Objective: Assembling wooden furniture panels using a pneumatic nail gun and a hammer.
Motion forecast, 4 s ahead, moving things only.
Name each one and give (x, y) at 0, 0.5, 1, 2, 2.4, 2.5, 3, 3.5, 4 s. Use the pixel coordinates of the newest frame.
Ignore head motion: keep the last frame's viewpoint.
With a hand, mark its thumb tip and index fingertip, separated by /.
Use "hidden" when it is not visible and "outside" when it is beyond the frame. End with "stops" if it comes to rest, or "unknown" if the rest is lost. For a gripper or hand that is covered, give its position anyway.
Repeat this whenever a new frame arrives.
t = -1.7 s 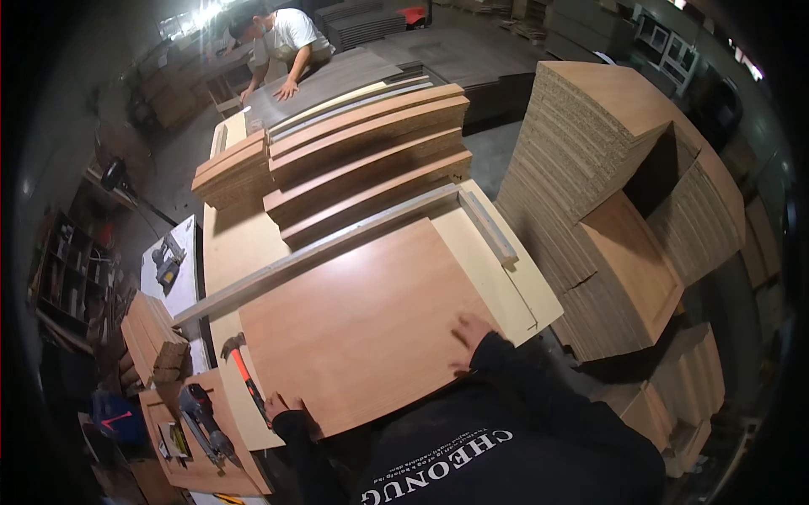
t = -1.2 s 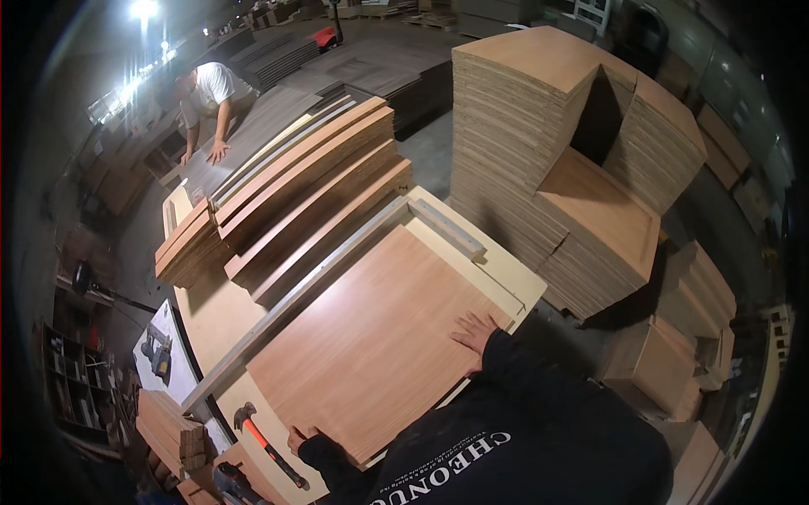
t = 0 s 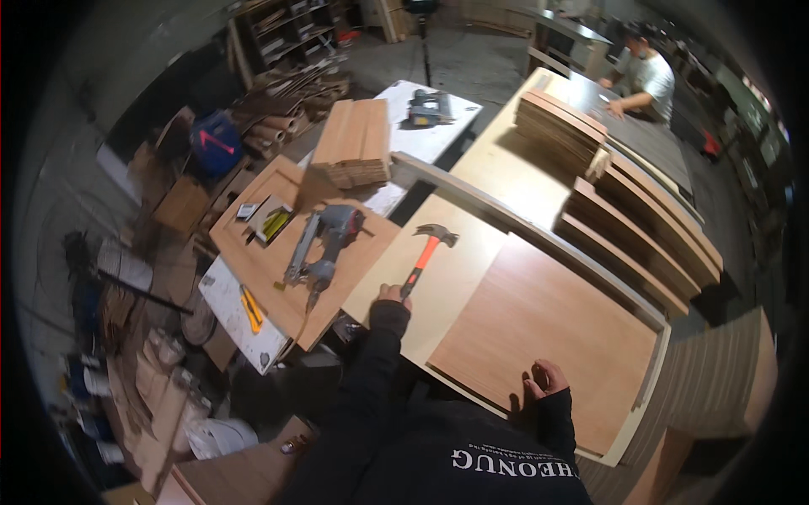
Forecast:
claw hammer with orange and black handle: (418, 266) (251, 289) (282, 276) stops
long wooden strip: (622, 260) (622, 260) (622, 260) (586, 287) (568, 294) (574, 290) (576, 296) stops
left hand: (407, 299)/(400, 291) (250, 331)/(247, 327) (425, 238)/(425, 214) (502, 254)/(513, 230) (478, 259)/(482, 237) (491, 257)/(496, 239) (491, 232)/(482, 218) (505, 254)/(498, 240) (512, 256)/(495, 236)
right hand: (527, 382)/(540, 363) (502, 368)/(513, 352) (522, 398)/(534, 388) (531, 456)/(540, 453) (566, 344)/(589, 334) (574, 330)/(601, 323) (578, 324)/(608, 317) (569, 312)/(604, 291) (564, 285)/(587, 262)

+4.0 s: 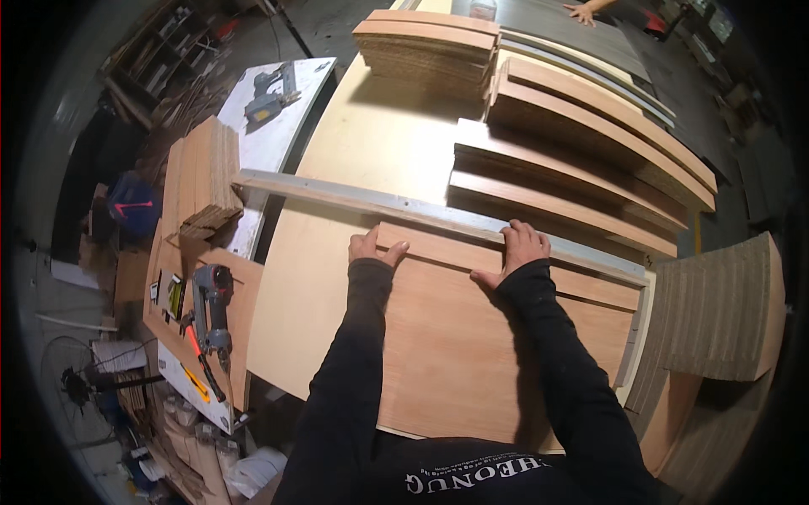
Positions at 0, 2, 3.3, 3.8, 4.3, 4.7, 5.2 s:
grey pneumatic nail gun with red trim: (212, 309) (234, 247) (345, 304) (421, 353) (499, 288) (507, 282) (517, 288)
long wooden strip: (512, 265) (513, 271) (529, 259) stops
left hand: (405, 247)/(377, 228) (228, 274)/(228, 266) (339, 315)/(339, 291) (394, 352)/(392, 333) (458, 288)/(453, 278) (466, 283)/(461, 275) (472, 288)/(471, 276)
right hand: (479, 274)/(509, 230) (476, 270)/(506, 231) (475, 271)/(503, 233) (538, 322)/(571, 293) (550, 323)/(583, 297) stops

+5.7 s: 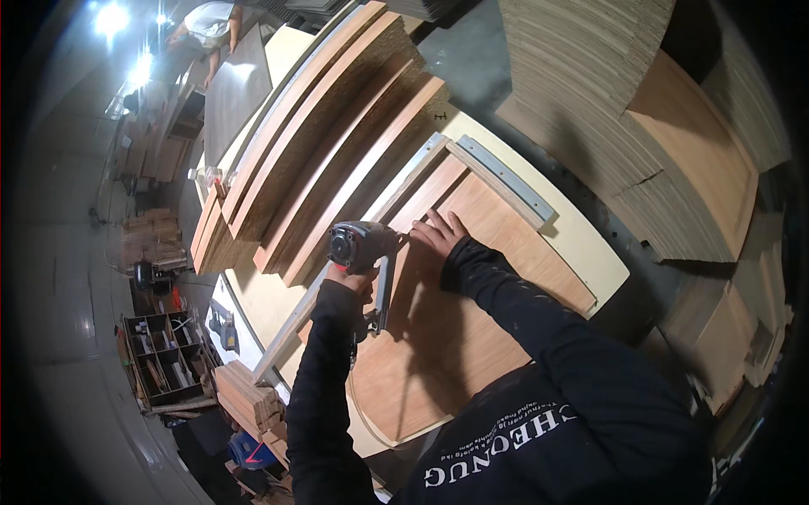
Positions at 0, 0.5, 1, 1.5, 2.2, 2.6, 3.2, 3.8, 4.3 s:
grey pneumatic nail gun with red trim: (363, 256) (369, 250) (361, 300) (388, 372) (392, 383) stops
short wooden strip: hidden hidden hidden hidden (248, 398) (294, 382) (428, 266) (506, 234) (509, 231)
short wooden strip: hidden hidden hidden hidden (247, 410) (293, 396) (332, 337) (347, 298) (347, 298)
left hand: (374, 274)/(370, 260) (380, 265)/(375, 256) (367, 314)/(362, 301) (398, 375)/(374, 363) (267, 404)/(257, 414) (314, 408)/(313, 400) (364, 376)/(351, 364) (487, 276)/(448, 254) (520, 250)/(480, 226)
right hand: (431, 257)/(414, 230) (430, 268)/(419, 229) (422, 270)/(414, 234) (441, 250)/(431, 223) (506, 260)/(511, 233) (354, 390)/(341, 375) (434, 311)/(434, 299) (528, 307)/(534, 257) (551, 302)/(547, 253)

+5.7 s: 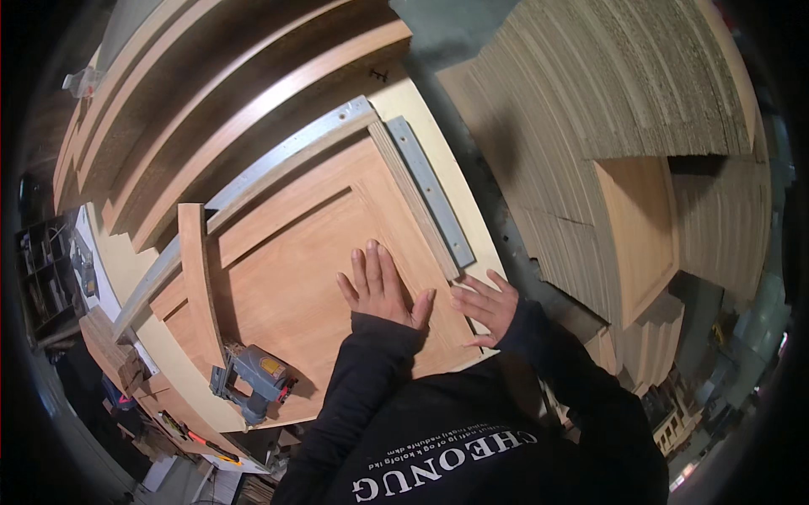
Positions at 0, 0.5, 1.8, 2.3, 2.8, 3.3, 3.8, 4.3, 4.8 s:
grey pneumatic nail gun with red trim: (253, 383) (253, 383) (277, 194) (279, 195) (281, 192) (312, 158) (313, 164) (319, 173) (285, 198)
left hand: (429, 294)/(380, 252) (388, 311)/(356, 279) (277, 217)/(292, 189) (281, 207)/(294, 193) (284, 217)/(298, 191) (315, 183)/(322, 165) (315, 194)/(325, 168) (325, 193)/(331, 169) (298, 217)/(301, 204)

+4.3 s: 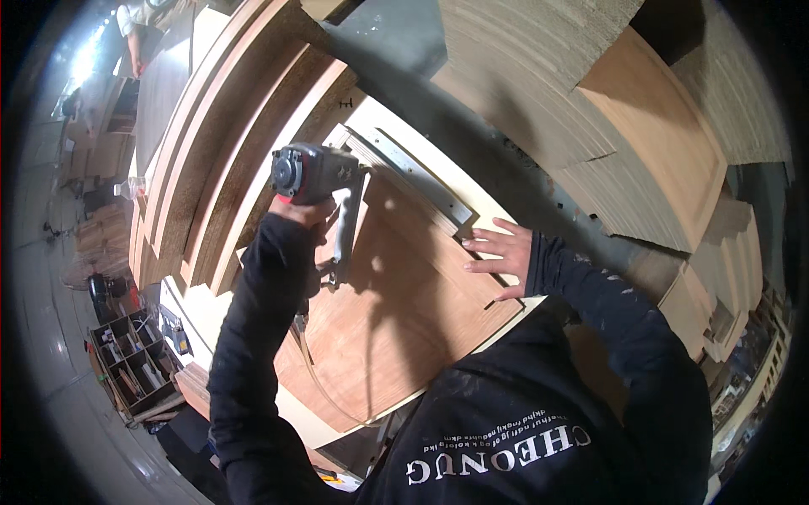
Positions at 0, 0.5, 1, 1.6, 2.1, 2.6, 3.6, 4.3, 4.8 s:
grey pneumatic nail gun with red trim: (319, 187) (303, 214) (319, 230) (373, 286) (373, 282) (388, 255) (420, 329) (426, 334) (438, 317)
left hand: (327, 200)/(327, 182) (318, 224)/(318, 215) (338, 246)/(337, 230) (383, 303)/(384, 275) (386, 297)/(385, 272) (400, 276)/(398, 254) (427, 355)/(434, 324) (434, 354)/(443, 326) (448, 334)/(453, 309)

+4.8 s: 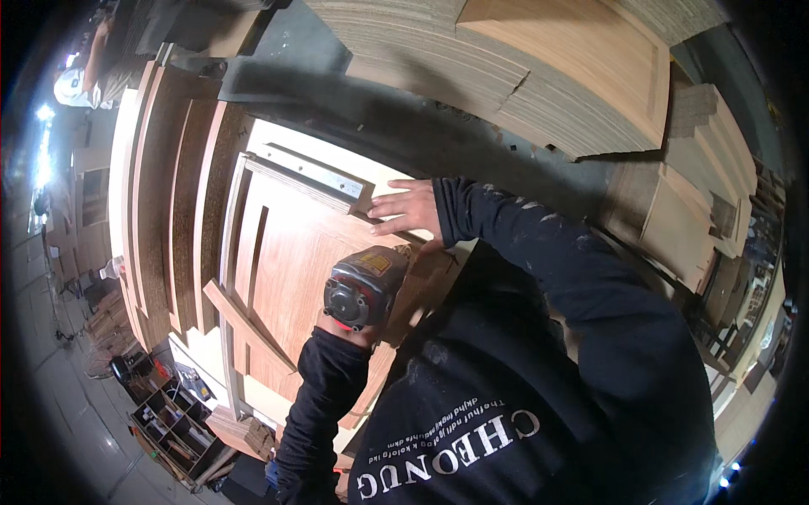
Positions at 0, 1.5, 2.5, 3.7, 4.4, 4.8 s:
grey pneumatic nail gun with red trim: (367, 290) (305, 421) stops
short wooden strip: (247, 328) (245, 367) (283, 389) (279, 395) (280, 398) (289, 405)
left hand: (381, 304)/(379, 279) (334, 415)/(309, 413) (359, 415)/(326, 409) (348, 415)/(324, 406) stops
right hand: (424, 250)/(377, 230) (313, 368)/(279, 348) unknown

